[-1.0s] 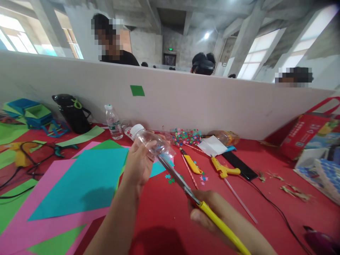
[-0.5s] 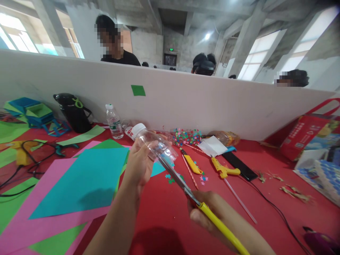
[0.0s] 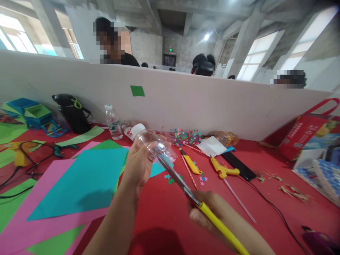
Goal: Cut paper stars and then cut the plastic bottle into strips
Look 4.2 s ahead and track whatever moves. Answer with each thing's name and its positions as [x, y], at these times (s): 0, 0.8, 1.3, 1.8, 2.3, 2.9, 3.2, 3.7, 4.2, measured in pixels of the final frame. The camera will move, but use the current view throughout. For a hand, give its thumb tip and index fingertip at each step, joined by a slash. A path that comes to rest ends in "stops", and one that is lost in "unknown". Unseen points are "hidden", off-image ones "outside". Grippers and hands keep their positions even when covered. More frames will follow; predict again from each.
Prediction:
clear cut plastic bottle with white cap: [154, 144] [148, 143] [155, 146] [160, 149] [166, 152] [168, 152] [167, 152] [168, 153] [159, 147]
scissors with yellow and red handles: [198, 203] [192, 201] [194, 200] [195, 198] [197, 196] [198, 196] [197, 196] [199, 196] [200, 193]
left hand: [161, 141]/[154, 134] [155, 140]/[152, 134] [159, 142]/[157, 138] [165, 144]/[162, 139] [173, 146]/[170, 144] [174, 148]/[174, 147] [172, 149]/[174, 147] [170, 151]/[174, 147] [165, 143]/[160, 138]
right hand: [192, 212]/[197, 220] [185, 214]/[195, 217] [184, 213]/[196, 219] [186, 208]/[199, 216] [191, 206]/[194, 212] [192, 204]/[195, 211] [193, 204]/[195, 207] [191, 202]/[204, 213] [187, 202]/[203, 211]

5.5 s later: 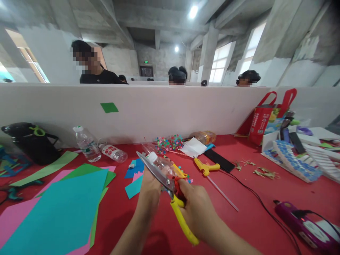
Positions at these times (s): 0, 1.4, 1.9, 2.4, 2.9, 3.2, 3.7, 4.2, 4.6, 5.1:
clear cut plastic bottle with white cap: [162, 169] [126, 162] [126, 164] [122, 163] [118, 164] [114, 165] [118, 165] [125, 165] [124, 164] [136, 167]
scissors with yellow and red handles: [172, 194] [177, 208] [176, 207] [176, 209] [173, 211] [171, 214] [170, 213] [173, 210] stops
left hand: [170, 167]/[166, 161] [129, 155]/[127, 154] [129, 155]/[127, 154] [123, 155]/[123, 153] [120, 157]/[119, 154] [116, 157]/[114, 154] [120, 157]/[117, 153] [132, 158]/[129, 154] [130, 159]/[128, 156] [138, 160]/[139, 158]
right hand: [175, 199]/[179, 201] [168, 223]/[185, 225] [165, 224]/[185, 223] [164, 226]/[184, 224] [163, 228]/[181, 228] [161, 234]/[178, 231] [158, 229]/[178, 230] [166, 226]/[174, 226] [159, 227]/[181, 227] [160, 219]/[180, 224]

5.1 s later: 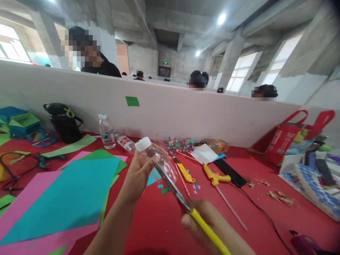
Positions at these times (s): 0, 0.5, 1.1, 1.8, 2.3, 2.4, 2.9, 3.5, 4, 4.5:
clear cut plastic bottle with white cap: [157, 159] [158, 161] [160, 161] [158, 161] [161, 161] [160, 161] [167, 162] [181, 172] [182, 170] [176, 164]
scissors with yellow and red handles: [188, 208] [187, 205] [187, 203] [187, 202] [188, 199] [187, 201] [211, 176] [197, 174] [198, 172] [212, 168]
left hand: [160, 153]/[161, 151] [162, 154]/[162, 153] [164, 156]/[163, 154] [165, 157]/[165, 154] [167, 154]/[164, 153] [165, 153]/[161, 151] [175, 169]/[170, 153] [187, 165]/[183, 157] [184, 168]/[184, 158] [181, 161]/[176, 151]
right hand: [179, 213]/[192, 224] [178, 214]/[192, 221] [178, 213]/[191, 219] [174, 215]/[192, 222] [178, 211]/[191, 219] [177, 216]/[193, 221] [195, 181]/[200, 192] [191, 181]/[202, 187] [193, 176]/[207, 183] [199, 173]/[206, 176]

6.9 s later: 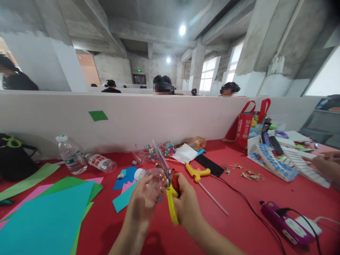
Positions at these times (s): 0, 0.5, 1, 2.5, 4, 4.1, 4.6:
clear cut plastic bottle with white cap: [152, 179] [140, 175] [120, 174] [113, 175] [110, 176] [108, 176] [113, 177]
scissors with yellow and red handles: [169, 184] [168, 185] [170, 202] [163, 217] [162, 220] stops
left hand: [156, 174]/[156, 171] [145, 167]/[138, 167] [124, 164]/[121, 164] [118, 164]/[115, 166] [114, 164]/[112, 166] [112, 164]/[110, 165] [119, 165]/[117, 165]
right hand: [164, 191]/[166, 186] [160, 193]/[171, 192] [162, 220]/[172, 214] [153, 231]/[171, 237] [147, 237]/[170, 238] [146, 239]/[170, 238] [145, 237]/[167, 236]

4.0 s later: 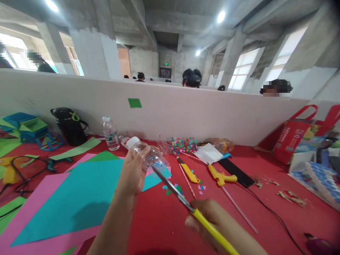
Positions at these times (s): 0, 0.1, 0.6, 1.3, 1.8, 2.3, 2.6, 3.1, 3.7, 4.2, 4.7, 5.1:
clear cut plastic bottle with white cap: [148, 156] [146, 155] [151, 157] [155, 156] [161, 160] [165, 162] [164, 162] [165, 160] [164, 161] [172, 163] [184, 170] [187, 168]
scissors with yellow and red handles: [191, 209] [190, 208] [190, 209] [190, 207] [191, 205] [192, 203] [193, 203] [195, 201] [194, 200] [214, 179] [203, 172] [204, 170]
left hand: [153, 145]/[150, 147] [152, 145]/[148, 146] [157, 147]/[154, 147] [161, 150]/[157, 148] [165, 152]/[164, 151] [168, 155]/[166, 152] [169, 155]/[165, 151] [172, 154]/[168, 153] [170, 153]/[168, 153] [179, 161]/[174, 154] [192, 165]/[186, 159] [189, 170]/[189, 155]
right hand: [177, 220]/[198, 228] [177, 221]/[198, 229] [177, 219]/[195, 226] [176, 220]/[197, 226] [183, 211]/[197, 223] [186, 210]/[197, 222] [180, 215]/[200, 225] [188, 208]/[202, 225] [183, 206]/[202, 224] [194, 180]/[204, 192] [192, 178]/[208, 184] [195, 176]/[210, 183]

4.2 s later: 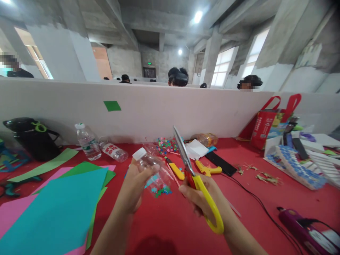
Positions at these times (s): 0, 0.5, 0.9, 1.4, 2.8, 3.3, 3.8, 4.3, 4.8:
clear cut plastic bottle with white cap: [153, 167] [166, 172] [168, 170] [167, 173] [136, 163] [124, 162] [128, 162] [130, 164] [126, 162]
scissors with yellow and red handles: [194, 177] [186, 171] [186, 170] [186, 171] [185, 189] [177, 211] stops
left hand: [159, 164]/[155, 158] [173, 167]/[168, 161] [168, 173]/[170, 157] [170, 172]/[168, 158] [144, 155]/[139, 154] [131, 153]/[127, 153] [134, 154]/[131, 154] [137, 155]/[132, 155] [134, 154]/[129, 154]
right hand: [175, 182]/[186, 192] [174, 179]/[191, 183] [177, 177]/[193, 182] [177, 178]/[194, 182] [177, 211]/[185, 205] [170, 225]/[182, 232] [167, 224]/[177, 230] [165, 223]/[180, 232] [163, 226]/[182, 233]

